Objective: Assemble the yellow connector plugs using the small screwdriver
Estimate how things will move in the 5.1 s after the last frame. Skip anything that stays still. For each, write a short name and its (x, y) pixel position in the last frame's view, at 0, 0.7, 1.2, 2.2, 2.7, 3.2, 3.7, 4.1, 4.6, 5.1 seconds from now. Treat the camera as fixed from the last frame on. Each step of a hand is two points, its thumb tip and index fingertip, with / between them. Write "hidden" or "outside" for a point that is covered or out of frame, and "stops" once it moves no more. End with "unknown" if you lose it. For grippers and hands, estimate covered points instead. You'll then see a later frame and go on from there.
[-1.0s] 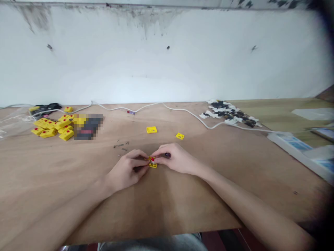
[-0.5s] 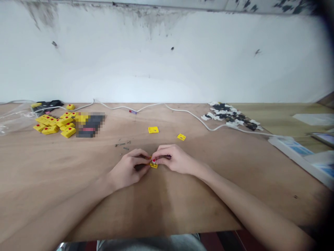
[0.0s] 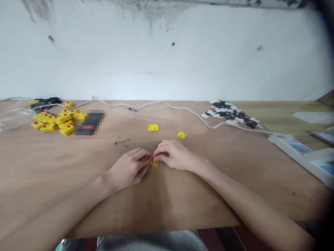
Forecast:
small screwdriver with blue and red handle: (165, 154) (173, 141) (179, 131) (172, 145) (162, 150) (165, 145) (164, 148) (161, 152) (181, 133) (169, 140)
left hand: (149, 165)/(154, 165) (151, 167)/(157, 168) (154, 170)/(157, 169) (155, 171)/(158, 171) (154, 172)/(158, 171) (154, 172)/(158, 171) (154, 172)/(155, 167) (154, 172)/(155, 168) (131, 151)/(134, 145) (129, 146)/(129, 148)
right hand: (155, 158)/(152, 159) (160, 154)/(154, 160) (176, 131)/(169, 125) (171, 141)/(174, 139) (167, 147)/(157, 145) (167, 145)/(160, 140) (165, 150)/(157, 141) (165, 147)/(155, 150) (179, 129)/(177, 122) (165, 143)/(159, 139)

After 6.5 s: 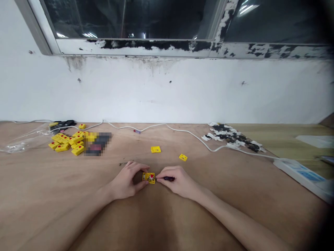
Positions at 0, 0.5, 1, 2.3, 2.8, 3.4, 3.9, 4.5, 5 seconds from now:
yellow connector body with red button: (149, 178) (149, 178) (150, 178) (151, 178) (150, 178) (149, 178) (152, 180) (151, 180) (152, 185)
small screwdriver with blue and red handle: (169, 178) (167, 182) (167, 182) (165, 179) (164, 181) (170, 170) (174, 168) stops
left hand: (148, 182)/(150, 170) (148, 183)/(151, 172) (149, 183)/(152, 176) (150, 184)/(153, 176) (150, 184)/(153, 176) (142, 171)/(148, 164) (143, 180)/(152, 173) (121, 164)/(122, 165) (127, 160)/(128, 162)
right hand: (158, 179)/(155, 180) (160, 181)/(154, 182) (160, 181)/(154, 183) (159, 180)/(154, 182) (161, 181)/(153, 184) (164, 171)/(157, 165) (153, 190)/(149, 181) (158, 187)/(148, 180) (163, 180)/(151, 177)

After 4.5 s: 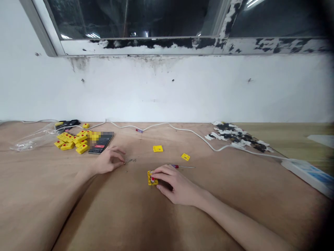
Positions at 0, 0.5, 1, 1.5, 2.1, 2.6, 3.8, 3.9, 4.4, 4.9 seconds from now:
yellow connector body with red button: (152, 178) (154, 184) stops
small yellow cover with round hole: (186, 157) (186, 157) (186, 157) (186, 157) (186, 157) (186, 157) (186, 156) (185, 155) (181, 153) (178, 157)
small metal contact pin: (127, 162) (130, 159) (155, 172) (161, 180) (161, 182) stops
left hand: (124, 163)/(124, 164) (130, 159)/(130, 161) (148, 175)/(153, 171) (155, 196)/(151, 181) (155, 193)/(159, 182) (155, 191)/(158, 187) (130, 159)/(132, 155) (129, 157)/(129, 154) (127, 156)/(127, 157) (135, 163)/(137, 161)
right hand: (160, 186)/(150, 179) (165, 179)/(153, 176) (160, 176)/(155, 175) (163, 179)/(159, 180) (165, 182)/(160, 185) (167, 183)/(161, 188) (186, 155)/(184, 151) (187, 155)/(186, 155) (183, 156)/(180, 156) (181, 158)/(176, 154)

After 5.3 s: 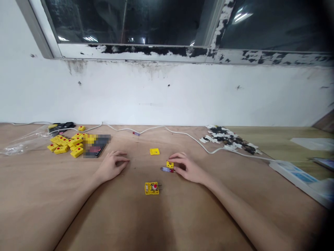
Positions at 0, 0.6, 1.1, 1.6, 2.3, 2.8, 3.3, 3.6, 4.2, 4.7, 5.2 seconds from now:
yellow connector body with red button: (152, 188) (152, 188) (151, 190) (151, 190) (154, 193) (155, 187) (155, 191) (156, 199) (154, 200) (153, 188) (152, 188)
small yellow cover with round hole: (170, 165) (163, 169) (154, 187) (154, 188) (157, 190) (155, 183) (155, 186) (156, 194) (155, 193) (155, 182) (156, 182)
left hand: (126, 162)/(130, 162) (147, 198)/(150, 183) (147, 197)/(151, 186) (146, 198)/(155, 181) (155, 197)/(161, 189) (155, 190)/(159, 185) (151, 196)/(155, 185) (149, 198)/(156, 190) (151, 199)/(157, 190) (151, 190)/(154, 178) (149, 187)/(154, 184)
right hand: (175, 167)/(167, 163) (164, 173)/(160, 164) (155, 195)/(146, 176) (155, 201)/(150, 170) (157, 192)/(157, 191) (158, 194)/(154, 179) (160, 193)/(157, 184) (160, 198)/(161, 196) (159, 196)/(161, 198) (157, 192)/(160, 184) (156, 191)/(157, 185)

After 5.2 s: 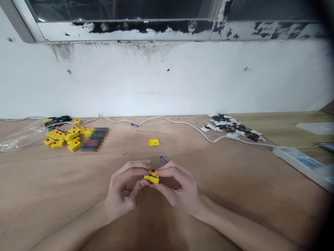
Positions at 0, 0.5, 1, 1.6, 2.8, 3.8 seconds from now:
yellow connector body with red button: (151, 179) (154, 184) (150, 185) (151, 188) (144, 177) (144, 180)
small yellow cover with round hole: (154, 174) (154, 178) (151, 178) (152, 183) (147, 175) (141, 169)
left hand: (148, 179)/(152, 175) (155, 190)/(153, 171) (155, 194)/(154, 173) (152, 193)/(157, 181) (147, 180)/(149, 173) (146, 186)/(148, 180)
right hand: (154, 183)/(156, 177) (160, 182)/(158, 176) (160, 185)/(157, 176) (162, 187)/(154, 180) (156, 178)/(152, 183) (157, 180)/(147, 185)

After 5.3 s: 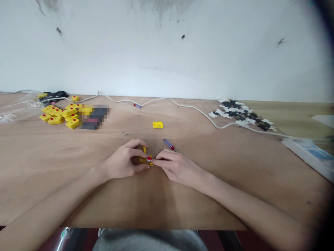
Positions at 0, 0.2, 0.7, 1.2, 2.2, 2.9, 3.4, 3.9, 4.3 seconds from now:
small yellow cover with round hole: (145, 150) (145, 150) (145, 150) (149, 157) stops
small screwdriver with blue and red handle: (170, 146) (170, 146) (170, 146) (170, 146) hidden (190, 140) (181, 133) (188, 139) (189, 145)
tiny metal screw: hidden hidden hidden hidden hidden hidden hidden (140, 142) (151, 149)
left hand: (148, 166)/(149, 161) (148, 166)/(153, 155) (132, 154)/(142, 143) (148, 164)/(150, 155) (143, 154)/(156, 148) (121, 136)/(126, 130) (123, 132)/(123, 133) (140, 139)/(139, 144) (151, 148)/(147, 153)
right hand: (161, 164)/(151, 166) (164, 157)/(155, 155) (168, 148)/(161, 148) (164, 152)/(156, 150) (170, 140)/(168, 129) (182, 131)/(179, 130) (178, 136)/(174, 126) (181, 144)/(188, 136) (179, 151)/(184, 142)

